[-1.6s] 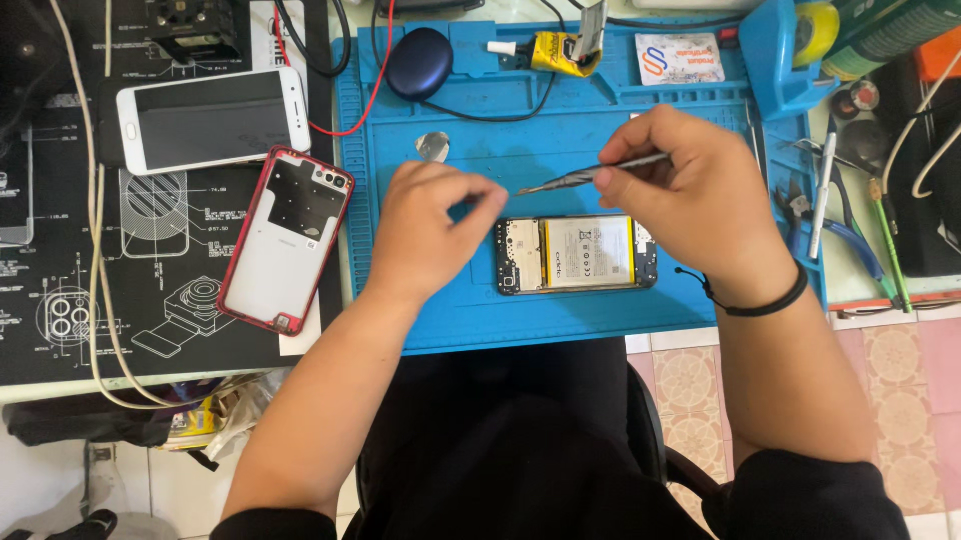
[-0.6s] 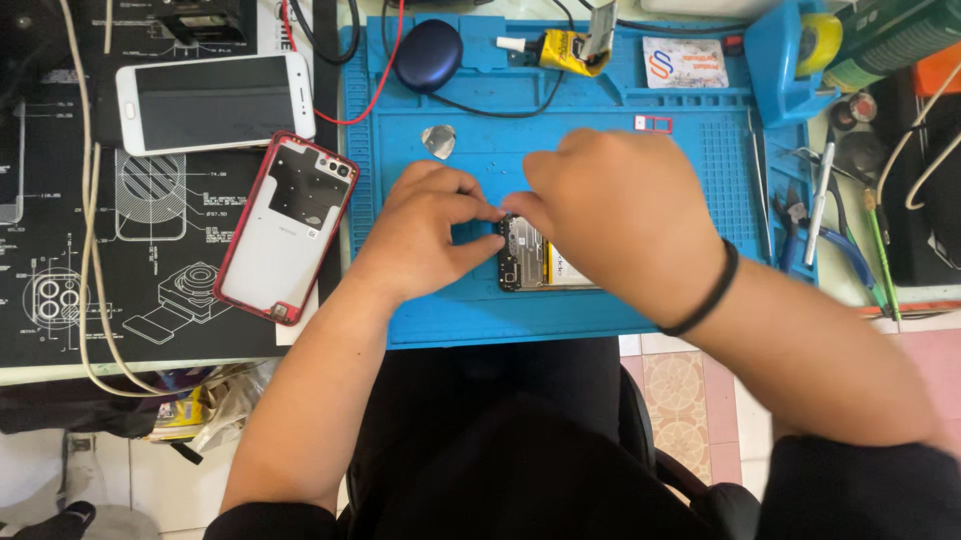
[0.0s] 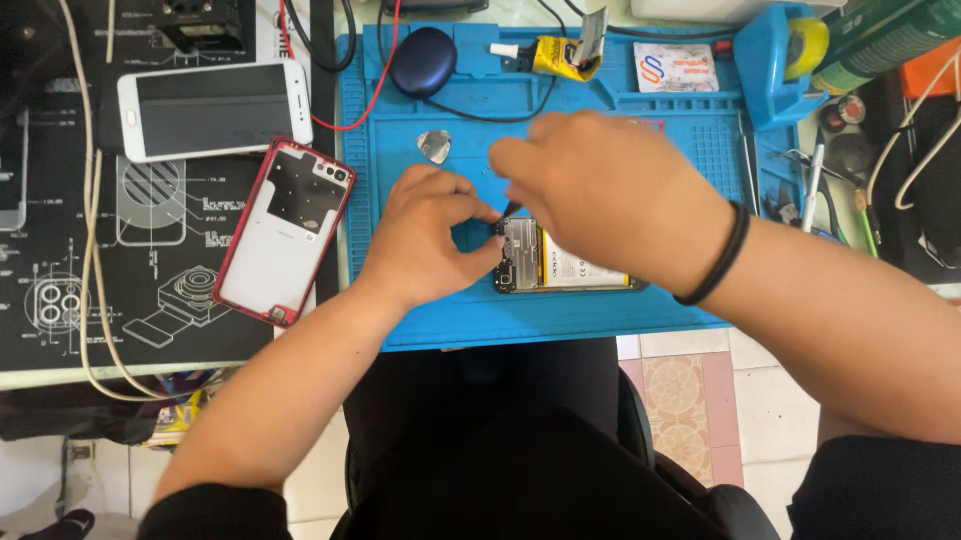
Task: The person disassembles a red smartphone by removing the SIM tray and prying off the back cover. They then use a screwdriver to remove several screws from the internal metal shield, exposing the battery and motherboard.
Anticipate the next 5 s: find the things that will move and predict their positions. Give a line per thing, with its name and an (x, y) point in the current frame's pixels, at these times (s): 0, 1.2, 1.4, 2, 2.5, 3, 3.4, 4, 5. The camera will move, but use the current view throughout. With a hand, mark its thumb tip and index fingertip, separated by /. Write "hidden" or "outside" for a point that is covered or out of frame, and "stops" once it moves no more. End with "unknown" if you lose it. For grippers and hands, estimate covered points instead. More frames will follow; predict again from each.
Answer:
slim metal precision screwdriver: (514, 207) (576, 168) (582, 164) (571, 215) (553, 217) (541, 219) (532, 221) (515, 224) (568, 235)
left hand: (494, 247)/(490, 221) (493, 206)/(493, 175) (492, 191)/(486, 182) (488, 234)/(504, 192) (492, 235)/(507, 187) (488, 236)/(495, 198) (480, 239)/(479, 214) (472, 254)/(493, 219) (498, 232)/(499, 200)
right hand: (520, 200)/(528, 179) (583, 172)/(594, 154) (587, 167)/(600, 148) (569, 215)/(583, 199) (545, 219)/(558, 207) (517, 229)/(475, 202) (508, 236)/(498, 209) (529, 236)/(509, 216) (572, 242)/(572, 226)

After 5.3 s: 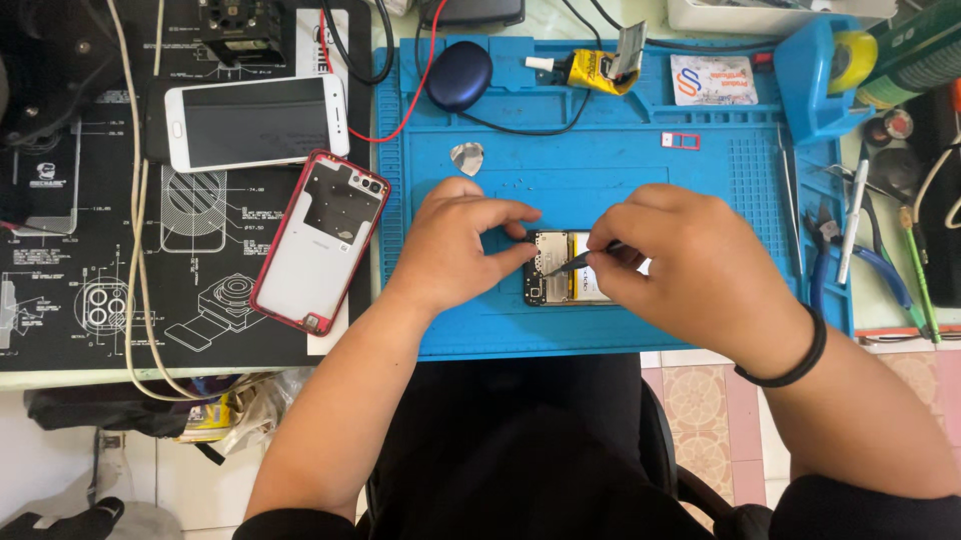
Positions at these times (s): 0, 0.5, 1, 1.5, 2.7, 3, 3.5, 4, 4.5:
slim metal precision screwdriver: (595, 255) (599, 246) (604, 236) (609, 226) hidden hidden hidden hidden (610, 241)
left hand: (529, 255)/(537, 219) (509, 255)/(521, 220) (524, 253)/(527, 223) (511, 272)/(523, 245) (518, 266)/(526, 236) (517, 264)/(526, 235) (521, 263)/(527, 234) (518, 265)/(525, 235) (519, 276)/(530, 238)
right hand: (600, 259)/(597, 244) (548, 286)/(534, 281) (569, 279)/(545, 225) (610, 236)/(613, 211) (565, 303)/(564, 297) (570, 323)/(552, 313) (580, 304)/(531, 273) (579, 327)/(545, 287) (620, 243)/(625, 231)

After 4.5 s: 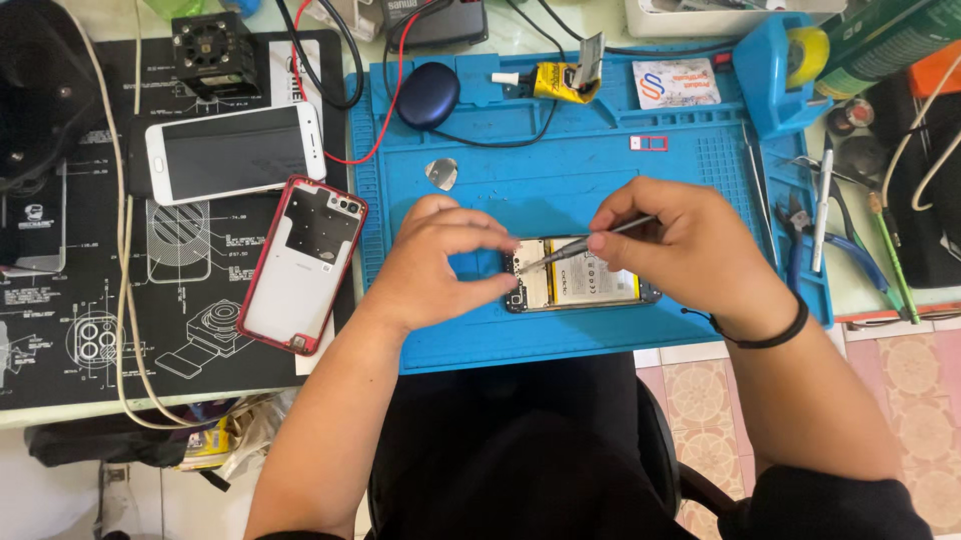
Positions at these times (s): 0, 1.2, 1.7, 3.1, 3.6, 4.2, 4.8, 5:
slim metal precision screwdriver: (587, 245) hidden hidden hidden hidden (570, 251) (609, 276) (605, 280)
right hand: (597, 246)/(602, 234) (534, 279)/(509, 240) (547, 293)/(520, 270) (531, 311)/(523, 297) (534, 308)/(516, 273) (567, 262)/(563, 244) (609, 276)/(620, 263) (603, 282)/(614, 267)

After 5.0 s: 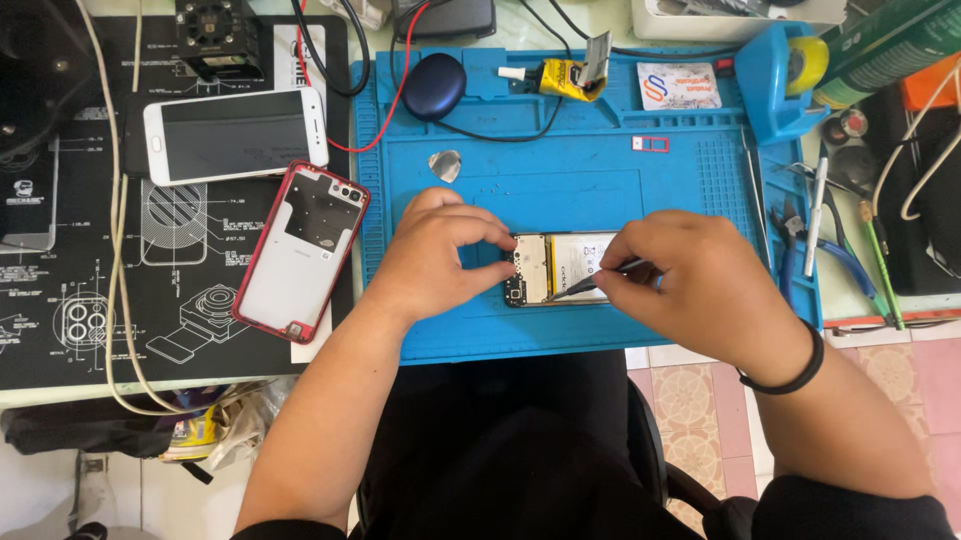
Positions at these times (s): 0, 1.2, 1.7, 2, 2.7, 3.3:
slim metal precision screwdriver: (604, 278) hidden hidden hidden (600, 258) (612, 217)
left hand: (508, 274)/(505, 250) (505, 275)/(504, 250) (507, 272)/(505, 248) (508, 275)/(505, 248) (506, 275)/(509, 248) (496, 209)/(490, 196)
right hand: (601, 279)/(613, 265) (551, 305)/(593, 298) (580, 309)/(600, 279) (595, 312)/(564, 285) (617, 270)/(613, 250) (625, 213)/(633, 203)

